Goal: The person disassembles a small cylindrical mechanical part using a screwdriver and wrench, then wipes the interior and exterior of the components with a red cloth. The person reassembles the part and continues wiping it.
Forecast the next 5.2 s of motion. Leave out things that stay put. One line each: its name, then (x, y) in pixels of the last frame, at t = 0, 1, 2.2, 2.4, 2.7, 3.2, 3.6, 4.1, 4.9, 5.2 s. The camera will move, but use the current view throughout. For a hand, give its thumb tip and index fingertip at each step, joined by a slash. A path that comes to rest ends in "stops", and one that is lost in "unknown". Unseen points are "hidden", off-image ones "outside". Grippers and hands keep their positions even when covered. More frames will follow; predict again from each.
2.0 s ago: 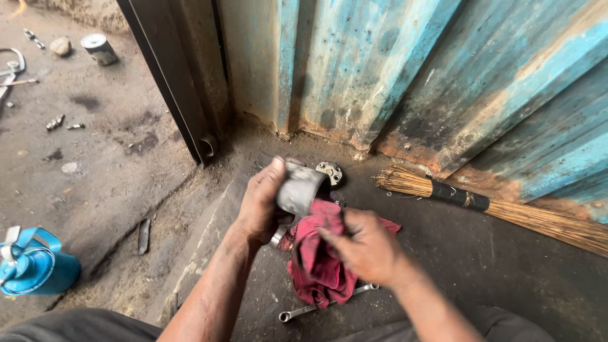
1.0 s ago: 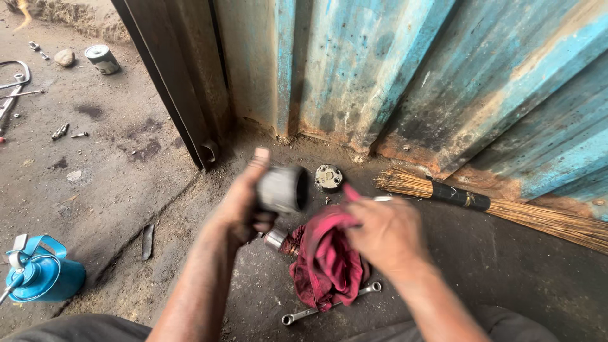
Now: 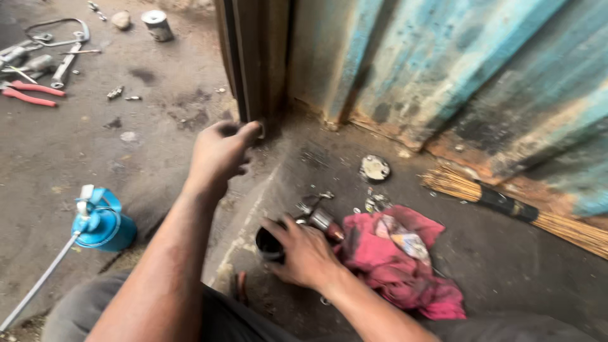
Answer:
gray cylindrical motor housing: (272, 243) (246, 218) (442, 196) (424, 191) (427, 205) (409, 200) (413, 191) (391, 174) (330, 187) (341, 213)
red cloth: (399, 261) (399, 261) (401, 272) (423, 252) (394, 242) (396, 237) (430, 220) (465, 307) (444, 280) (444, 280)
copper-wound motor armature: (325, 223) (325, 223) (325, 223) (325, 223) (325, 223) (325, 223) (325, 223) (325, 223) (339, 222) (389, 191)
left hand: (262, 122)/(257, 132) (273, 110)/(266, 117) (392, 225)/(385, 163) (383, 220)/(387, 163) (371, 223)/(391, 175) (369, 214)/(376, 177) (370, 216)/(364, 171) (366, 176)/(345, 151) (339, 198)/(300, 180) (349, 230)/(315, 181)
right hand: (269, 268)/(266, 218) (252, 237)/(262, 195) (422, 256)/(425, 250) (475, 215)/(457, 207) (396, 208)/(406, 203) (392, 220)/(388, 209) (420, 209)/(413, 187) (456, 260)/(461, 255) (341, 234)/(349, 215) (384, 197)/(393, 187)

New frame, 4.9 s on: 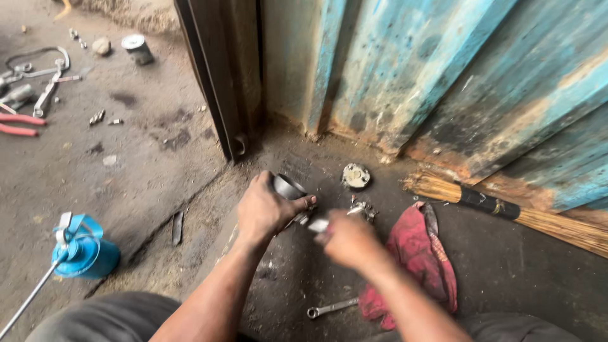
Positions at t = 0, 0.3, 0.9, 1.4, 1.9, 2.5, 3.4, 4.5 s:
gray cylindrical motor housing: (290, 193) (305, 217) (322, 226) stops
red cloth: (416, 264) (416, 264) (416, 264) (416, 264) (412, 274) (392, 272) (402, 266) (382, 265)
copper-wound motor armature: (318, 226) (367, 191) (369, 190) (363, 182) (327, 207) (350, 220) (345, 222) (339, 238)
dark sandpaper strip: (178, 228) (178, 228) (232, 204) (300, 174) (360, 190) hidden hidden hidden
left hand: (313, 202)/(275, 187) (327, 234)/(292, 187) (188, 214)/(176, 215) (297, 166)/(310, 154) (333, 183)/(347, 176) (371, 221)/(376, 201) (361, 216)/(366, 195) (360, 224)/(353, 230)
right hand: (320, 238)/(328, 219) (362, 198)/(371, 188) (376, 184)/(362, 188) (371, 185)/(352, 173) (421, 226)/(430, 216) (382, 208)/(375, 199) (396, 211)/(401, 198) (372, 243)/(371, 232)

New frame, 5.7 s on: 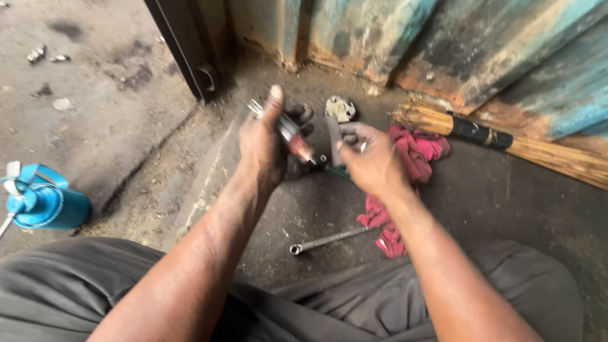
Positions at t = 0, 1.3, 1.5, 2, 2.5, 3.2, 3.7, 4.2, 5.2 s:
copper-wound motor armature: (289, 133) (313, 141) (321, 148) (314, 168) (314, 187) (312, 143) (320, 129) (320, 146) (316, 179)
left hand: (277, 93)/(283, 102) (318, 105)/(313, 115) (332, 112)/(326, 120) (302, 85)/(311, 127) (308, 103)/(316, 137) (290, 79)/(300, 110) (292, 76)/(310, 103) (300, 73)/(313, 121) (310, 106)/(301, 154)
right hand: (340, 147)/(342, 133) (313, 181)/(313, 175) (312, 180)/(319, 176) (305, 204)/(313, 211) (306, 219)/(317, 229) (317, 171)/(326, 168) (328, 152)/(334, 155) (320, 179)/(335, 175) (311, 222)/(313, 224)

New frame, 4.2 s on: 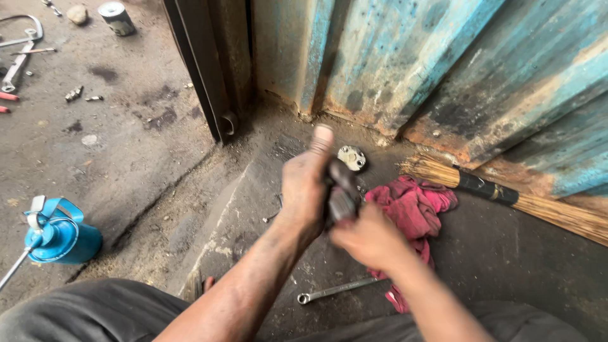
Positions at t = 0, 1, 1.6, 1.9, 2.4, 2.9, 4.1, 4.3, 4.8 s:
copper-wound motor armature: (341, 201) (338, 235) (343, 252) (329, 205) (307, 194) (326, 202) (305, 188) stops
left hand: (330, 139)/(338, 181) (338, 169)/(327, 213) (334, 159)/(329, 221) (289, 150)/(317, 182) (248, 126)/(285, 171) (279, 139)/(313, 183) (252, 142)/(281, 164) (251, 144)/(282, 164) (260, 146)/(285, 163)
right hand: (337, 230)/(352, 227) (329, 277)/(331, 279) (331, 269)/(336, 280) (334, 224)/(344, 224) (354, 249)/(354, 212) (312, 248)/(342, 180) (337, 206)/(350, 186) (339, 203)/(343, 195) (342, 187)/(339, 197)

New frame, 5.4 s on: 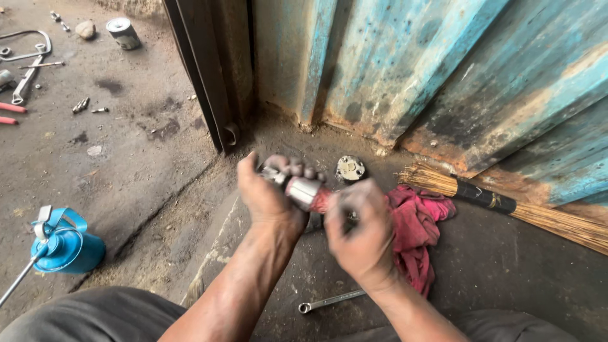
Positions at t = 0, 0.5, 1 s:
copper-wound motor armature: (303, 192) (299, 196) (322, 224)
left hand: (255, 151)/(284, 168) (251, 141)/(284, 170) (301, 147)/(317, 204)
right hand: (341, 198)/(346, 202) (336, 213)/(325, 204) (325, 262)/(313, 264)

